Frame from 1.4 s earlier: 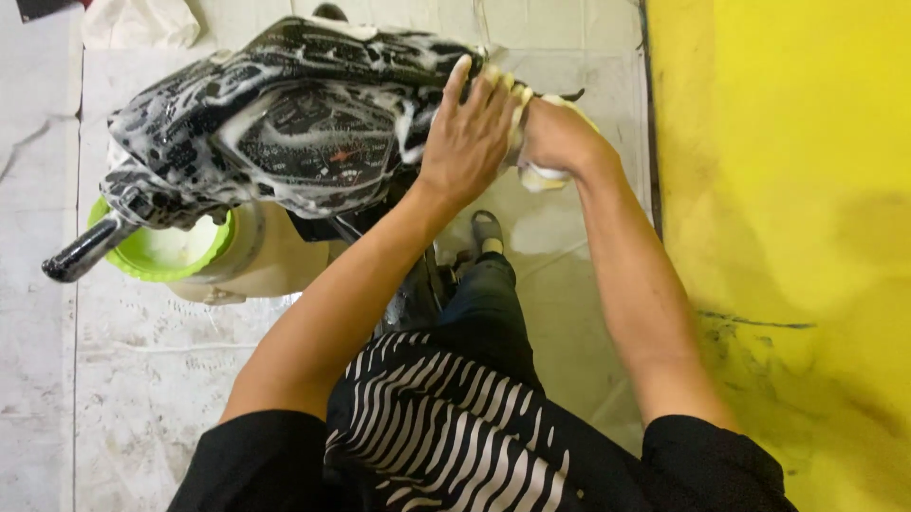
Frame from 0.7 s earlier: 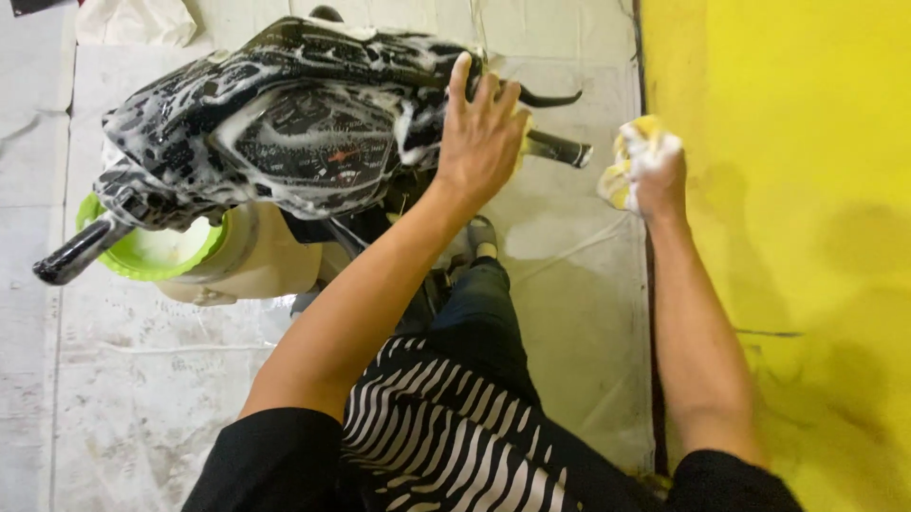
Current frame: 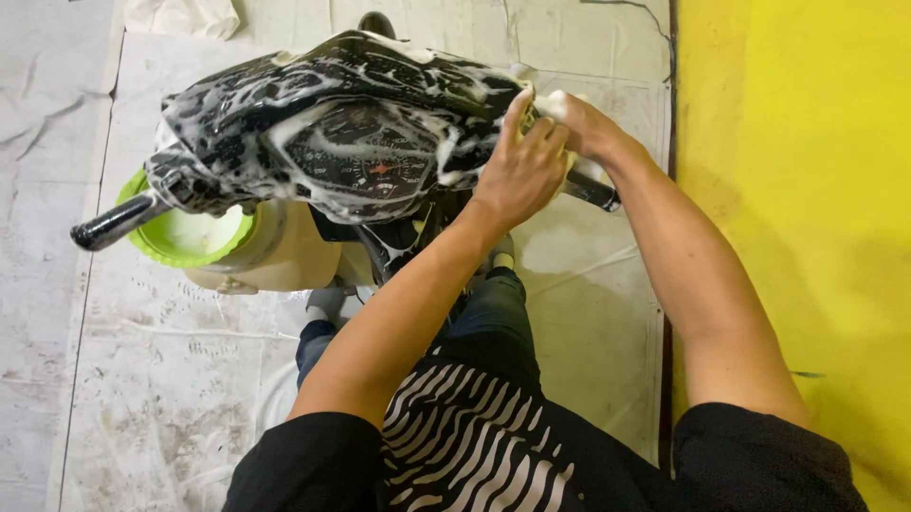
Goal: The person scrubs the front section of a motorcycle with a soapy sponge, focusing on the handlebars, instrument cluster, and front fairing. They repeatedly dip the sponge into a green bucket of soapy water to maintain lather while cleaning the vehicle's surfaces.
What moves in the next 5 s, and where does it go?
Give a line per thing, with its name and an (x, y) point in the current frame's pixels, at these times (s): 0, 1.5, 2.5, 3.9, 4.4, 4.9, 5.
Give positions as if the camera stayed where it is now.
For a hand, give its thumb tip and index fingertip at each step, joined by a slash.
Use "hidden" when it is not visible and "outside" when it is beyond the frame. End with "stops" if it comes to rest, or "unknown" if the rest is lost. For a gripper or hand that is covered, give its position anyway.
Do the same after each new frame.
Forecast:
soapy yellow sponge: (557, 111) (493, 107) (355, 161) (295, 174) (230, 172) (198, 139) (193, 151)
left hand: (558, 152)/(552, 145) (403, 86)/(364, 49) (157, 128)/(151, 98) (136, 125)/(138, 114) (125, 131)/(163, 147) (150, 139)/(164, 157) (157, 143)/(163, 156)
right hand: (536, 108)/(531, 123) (465, 99)/(471, 82) (341, 166)/(329, 143) (281, 165)/(254, 172) (210, 171)/(191, 186) (188, 158)/(197, 157) (182, 171)/(189, 166)

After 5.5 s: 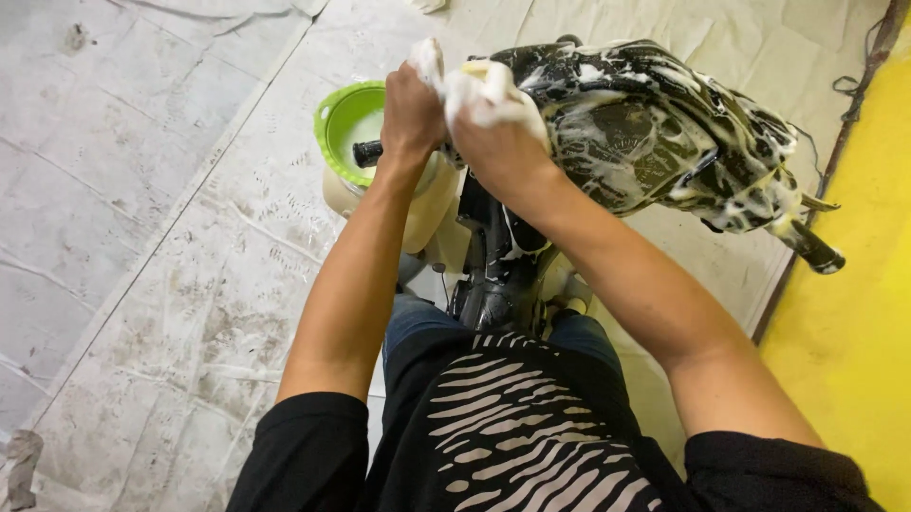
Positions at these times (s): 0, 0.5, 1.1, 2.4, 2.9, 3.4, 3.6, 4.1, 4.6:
soapy yellow sponge: (490, 95) (513, 144) (517, 123) (650, 55) (738, 106) (742, 116) (749, 122) (727, 117) (609, 184)
left hand: (448, 74)/(448, 84) (432, 61)/(447, 79) (436, 56)/(450, 76) (487, 125)/(451, 90) (491, 135)/(458, 81) (570, 211)/(506, 176) (584, 191)/(540, 169) (575, 180)/(533, 173) (559, 190)/(527, 176)
right hand: (470, 93)/(466, 84) (490, 136)/(499, 135) (502, 100)/(513, 102) (630, 58)/(619, 37) (736, 102)/(728, 80) (740, 103)/(725, 80) (741, 106)/(725, 77) (719, 126)/(733, 97) (602, 190)/(612, 193)

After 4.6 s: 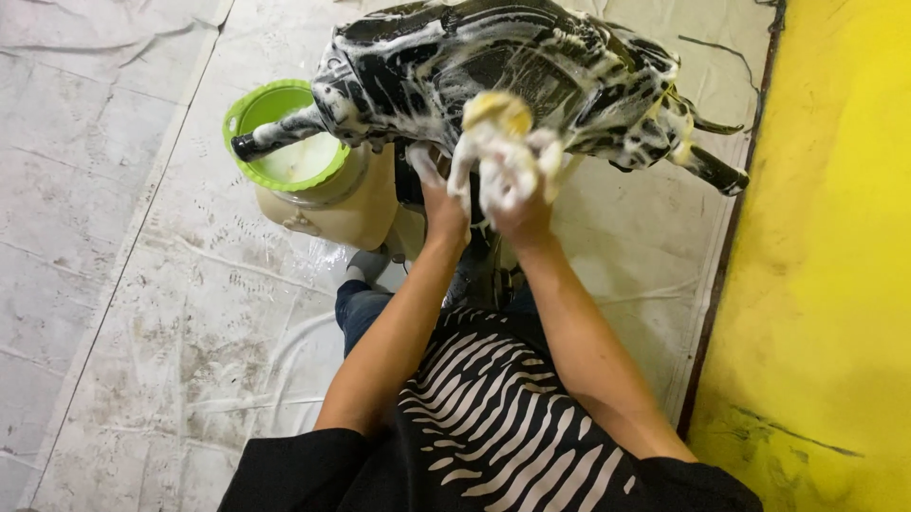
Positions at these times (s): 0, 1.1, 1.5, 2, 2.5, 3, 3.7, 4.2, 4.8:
soapy yellow sponge: (505, 139) (405, 171) (438, 171) (452, 193) (561, 70) (438, 25) (344, 119) (491, 156) (445, 131)
left hand: (465, 156)/(436, 148) (379, 154)/(359, 141) (367, 157)/(363, 149) (376, 132)/(362, 134) (380, 121)/(267, 153) (376, 137)/(313, 110) (334, 150)/(302, 105) (326, 120)/(301, 94) (334, 133)/(299, 95)
right hand: (502, 147)/(508, 148) (402, 182)/(408, 176) (423, 206)/(439, 176) (453, 189)/(439, 179) (538, 90)/(561, 52) (416, 29)/(420, 33) (332, 137)/(325, 125) (470, 183)/(475, 139) (428, 129)/(437, 132)

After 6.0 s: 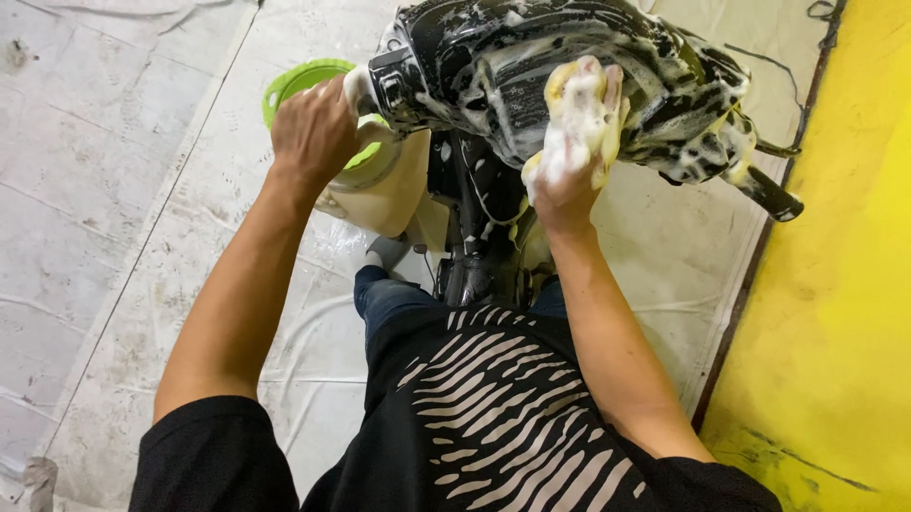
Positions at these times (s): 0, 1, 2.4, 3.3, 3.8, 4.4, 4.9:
soapy yellow sponge: (582, 117) (408, 28) (419, 35) outside (704, 55) (469, 14) (508, 44)
left hand: (389, 120)/(351, 81) (404, 112)/(340, 126) (366, 71)/(346, 119) (363, 61)/(350, 114) (403, 34)/(407, 47) outside/(403, 16) (370, 2)/(390, 28)
right hand: (562, 138)/(573, 95) (365, 76)/(384, 33) (396, 48)/(414, 52) outside (692, 32)/(684, 28) outside/(474, 16) (467, 52)/(462, 20)

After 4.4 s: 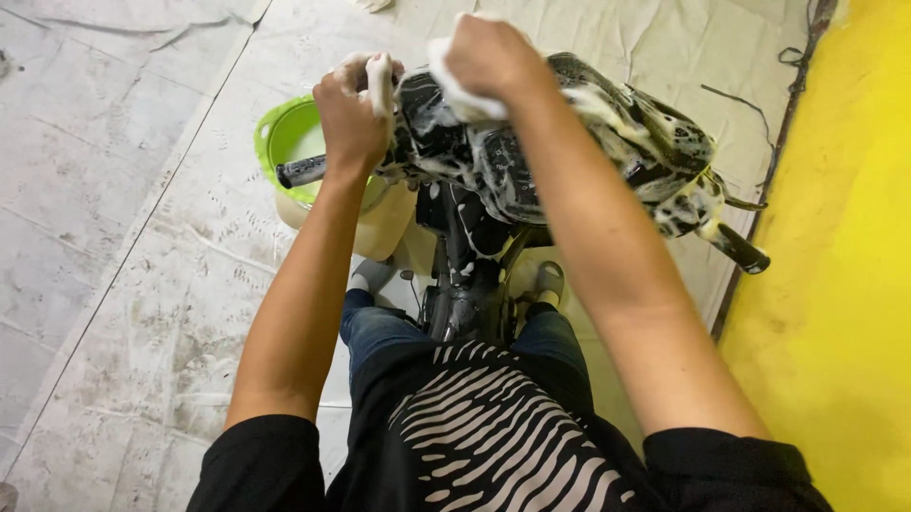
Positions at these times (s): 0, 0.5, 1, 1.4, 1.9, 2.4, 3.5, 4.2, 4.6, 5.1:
soapy yellow sponge: (463, 74) (499, 115) (668, 127) (474, 76) (464, 65) (591, 52) (431, 50) (566, 65) (653, 123) (482, 140)
left hand: (386, 59)/(400, 76) (369, 65)/(387, 88) (392, 67)/(396, 87) (378, 66)/(390, 89) (373, 73)/(385, 95) (374, 72)/(380, 98) (366, 63)/(382, 86) (383, 73)/(391, 84) (404, 81)/(400, 79) (409, 78)/(405, 76)
right hand: (470, 62)/(467, 75) (460, 119)/(456, 94) (656, 93)/(679, 86) (470, 70)/(465, 78) (482, 38)/(479, 57) (631, 42)/(609, 47) (441, 56)/(438, 69) (550, 47)/(538, 42) (628, 99)/(632, 108) (466, 145)/(490, 122)

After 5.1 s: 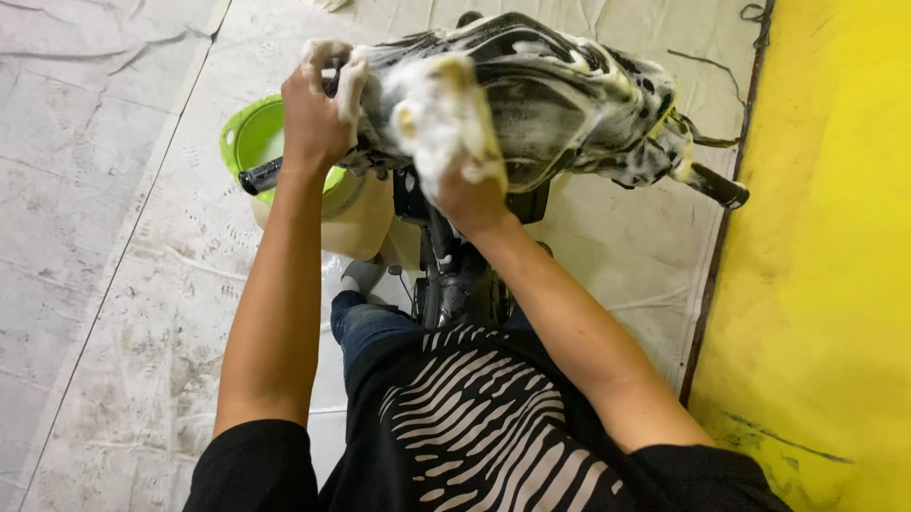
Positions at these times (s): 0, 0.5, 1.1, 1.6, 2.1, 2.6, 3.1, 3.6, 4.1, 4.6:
soapy yellow sponge: (444, 117) (625, 148) (466, 27) (631, 49) (541, 129) (516, 56) (558, 83) (449, 177) (573, 115) (485, 122)
left hand: (362, 60)/(359, 60) (358, 64)/(360, 64) (351, 67)/(351, 67) (358, 68)/(356, 65) (370, 67)/(361, 57) (346, 66)/(352, 64) (350, 66)/(353, 63) (329, 78)/(354, 78) (348, 69)/(359, 68) (342, 69)/(359, 77)
right hand: (429, 125)/(450, 97) (593, 142)/(614, 110) (437, 40)/(456, 16) (623, 47)/(629, 42) (512, 102)/(532, 99) (489, 34)/(492, 13) (528, 55)/(550, 46) (477, 122)/(497, 124) (543, 80)/(569, 77) (458, 116)/(484, 113)

